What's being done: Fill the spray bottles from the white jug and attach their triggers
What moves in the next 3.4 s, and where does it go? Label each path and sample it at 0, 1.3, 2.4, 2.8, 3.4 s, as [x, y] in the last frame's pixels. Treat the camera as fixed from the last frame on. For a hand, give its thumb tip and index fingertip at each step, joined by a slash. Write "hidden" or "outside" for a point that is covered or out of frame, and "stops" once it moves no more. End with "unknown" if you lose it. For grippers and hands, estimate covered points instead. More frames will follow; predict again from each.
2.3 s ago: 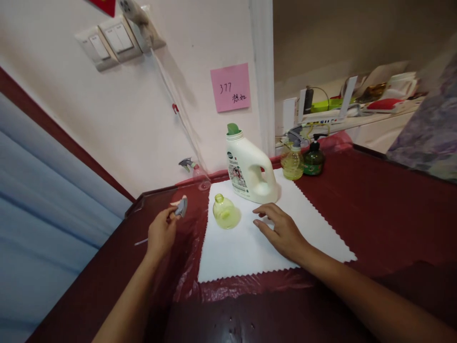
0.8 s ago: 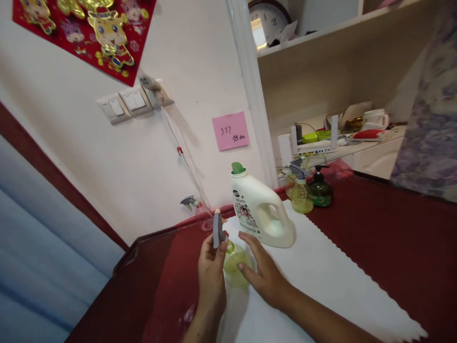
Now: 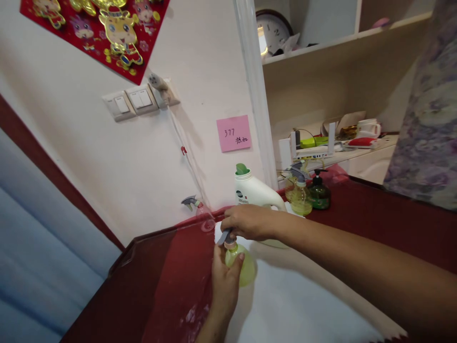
right hand: [230, 235]/[223, 237] [233, 242]/[233, 239] stops

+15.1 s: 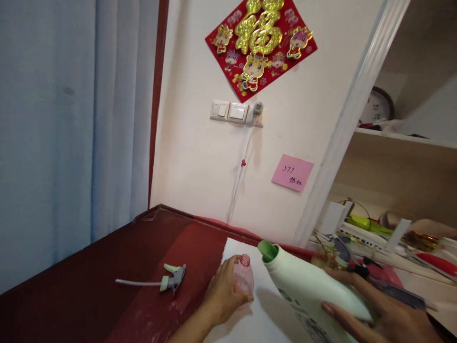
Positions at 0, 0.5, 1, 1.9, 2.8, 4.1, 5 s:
white jug with green spout: [318, 297] hidden hidden [325, 285] [328, 283] [330, 280] [332, 279]

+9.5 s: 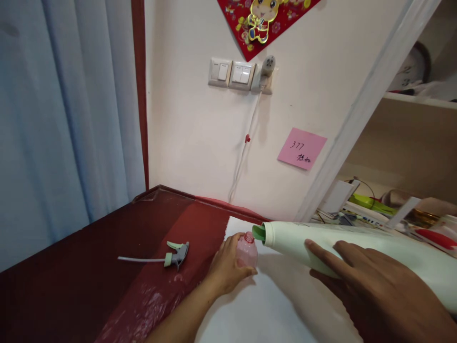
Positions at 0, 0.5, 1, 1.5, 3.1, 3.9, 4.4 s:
grey and green spray trigger: [178, 254] [178, 254] [178, 254] [178, 254] [178, 254] [178, 250] [256, 176]
white jug with green spout: [346, 256] [346, 255] [346, 254] [349, 265] [307, 246] stops
left hand: [252, 271]/[245, 235] [252, 271]/[246, 235] [253, 271]/[245, 235] [251, 269]/[245, 235] [254, 269]/[237, 224] [167, 258]/[174, 251] [260, 188]/[247, 179]
right hand: [326, 269]/[309, 244] [328, 269]/[311, 246] [329, 269]/[310, 245] [321, 270]/[312, 247] [302, 304]/[302, 287] [298, 322]/[287, 311] [297, 320]/[286, 311]

